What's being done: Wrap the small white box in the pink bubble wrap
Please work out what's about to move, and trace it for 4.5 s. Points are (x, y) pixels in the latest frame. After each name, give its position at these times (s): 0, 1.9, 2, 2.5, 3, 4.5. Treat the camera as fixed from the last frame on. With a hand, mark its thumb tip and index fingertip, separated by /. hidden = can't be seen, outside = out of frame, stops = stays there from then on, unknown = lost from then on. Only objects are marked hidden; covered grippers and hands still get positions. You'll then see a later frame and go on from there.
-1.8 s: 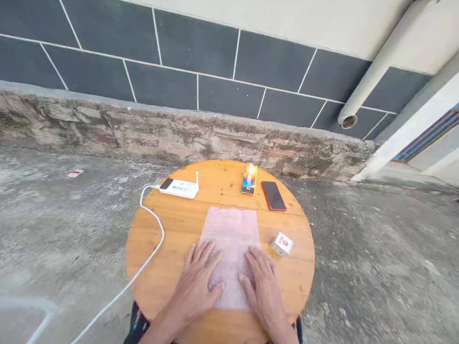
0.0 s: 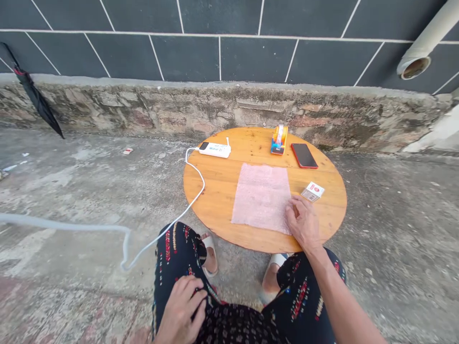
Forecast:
small white box with red logo: (313, 192) (313, 192) (313, 192) (313, 192) (313, 192) (263, 192)
right hand: (290, 207)/(286, 201) (296, 210)/(288, 202) (296, 210)/(288, 202) (288, 208)/(281, 198) (282, 206)/(277, 197) (269, 200)/(265, 185)

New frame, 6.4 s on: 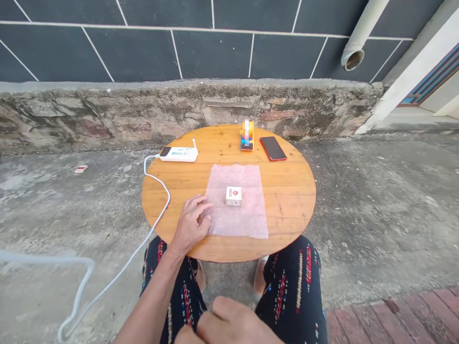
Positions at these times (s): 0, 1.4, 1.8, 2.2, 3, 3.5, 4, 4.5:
left hand: (207, 215)/(214, 206) (204, 214)/(211, 208) (204, 214)/(212, 208) (202, 212)/(210, 207) (221, 232)/(223, 215) (221, 212)/(229, 211) stops

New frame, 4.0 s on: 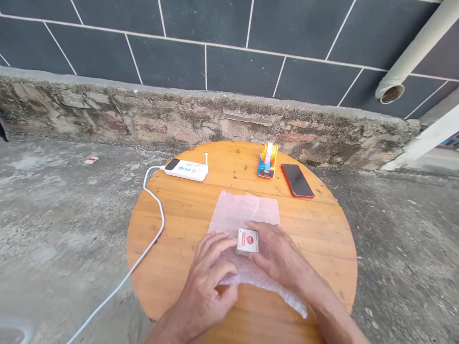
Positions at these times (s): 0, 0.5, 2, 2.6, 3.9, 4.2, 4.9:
small white box with red logo: (248, 242) (248, 241) (250, 259) (248, 263) (245, 258) (245, 258) (242, 260)
pink bubble wrap sheet: (247, 243) (246, 244) (247, 246) (247, 242) (242, 235) (241, 233) (247, 230)
left hand: (225, 273)/(237, 279) (227, 276)/(235, 282) (245, 250)/(244, 255) (241, 249)/(236, 255) (221, 256)/(210, 268) (219, 253)/(207, 234) (231, 250)/(229, 255)
right hand: (256, 252)/(244, 225) (255, 251)/(245, 222) (283, 262)/(283, 242) (261, 268)/(245, 264) (257, 263)/(249, 270) (253, 267)/(248, 271) (246, 268)/(243, 264)

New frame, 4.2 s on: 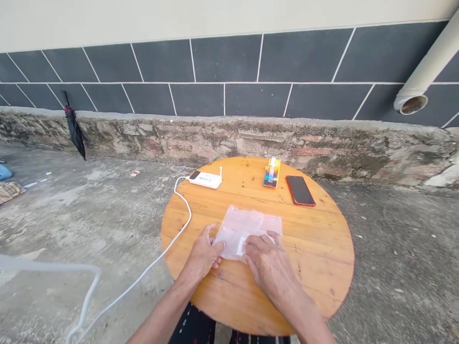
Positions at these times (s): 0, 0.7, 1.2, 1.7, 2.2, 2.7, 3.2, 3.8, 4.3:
small white box with red logo: (245, 247) (242, 248) (248, 249) (251, 252) stops
pink bubble wrap sheet: (248, 236) (250, 233) (256, 235) (256, 235) (255, 235) (256, 235) (260, 243) (258, 242) (256, 240)
left hand: (225, 242)/(217, 228) (234, 238)/(232, 243) (243, 246)/(245, 248) (240, 251)/(249, 255) (240, 254)/(252, 262) (243, 251)/(253, 256) (242, 251)/(252, 258) stops
right hand: (250, 252)/(245, 255) (244, 253)/(242, 250) (252, 251)/(242, 230) (255, 256)/(246, 230) (257, 259)/(247, 229) (256, 258)/(246, 229) (289, 272)/(289, 263) (270, 253)/(272, 262) (269, 254)/(274, 263)

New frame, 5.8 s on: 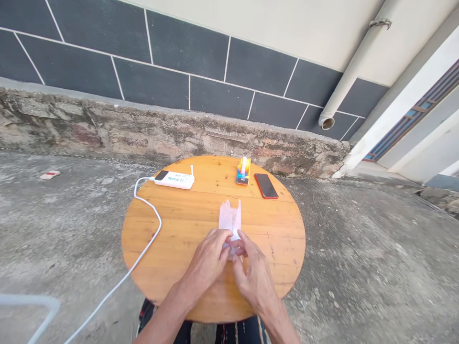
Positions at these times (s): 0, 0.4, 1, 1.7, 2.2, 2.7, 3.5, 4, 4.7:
left hand: (224, 247)/(233, 242) (224, 251)/(236, 233) (228, 246)/(234, 249) (225, 246)/(233, 249) (222, 247)/(229, 249) (223, 245)/(229, 249) (226, 242)/(232, 246) stops
right hand: (239, 256)/(238, 231) (237, 253)/(230, 233) (243, 251)/(236, 232) (244, 220)/(237, 228) (234, 223)/(232, 231) (236, 224)/(226, 225) (242, 232)/(232, 232) (235, 261)/(232, 233) (242, 252)/(232, 239)

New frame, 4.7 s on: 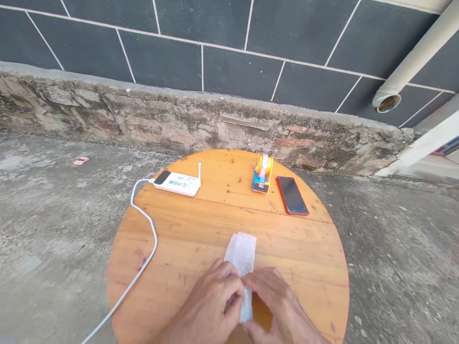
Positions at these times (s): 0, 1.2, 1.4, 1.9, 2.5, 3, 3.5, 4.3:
pink bubble wrap sheet: (241, 275) (236, 288) (236, 288) (233, 290) (234, 284) (233, 289) (231, 288) (231, 296)
left hand: (230, 294)/(239, 305) (222, 331)/(246, 304) (224, 328)/(245, 308) (238, 325)/(248, 303) (230, 312)/(240, 299) (228, 320)/(241, 283) (224, 321)/(239, 285) (226, 265)/(225, 280)
right hand: (254, 316)/(241, 296) (245, 325)/(236, 289) (247, 336)/(236, 290) (238, 323)/(228, 280) (245, 311)/(231, 278) (245, 310)/(232, 296) (244, 311)/(226, 290) (246, 320)/(230, 298)

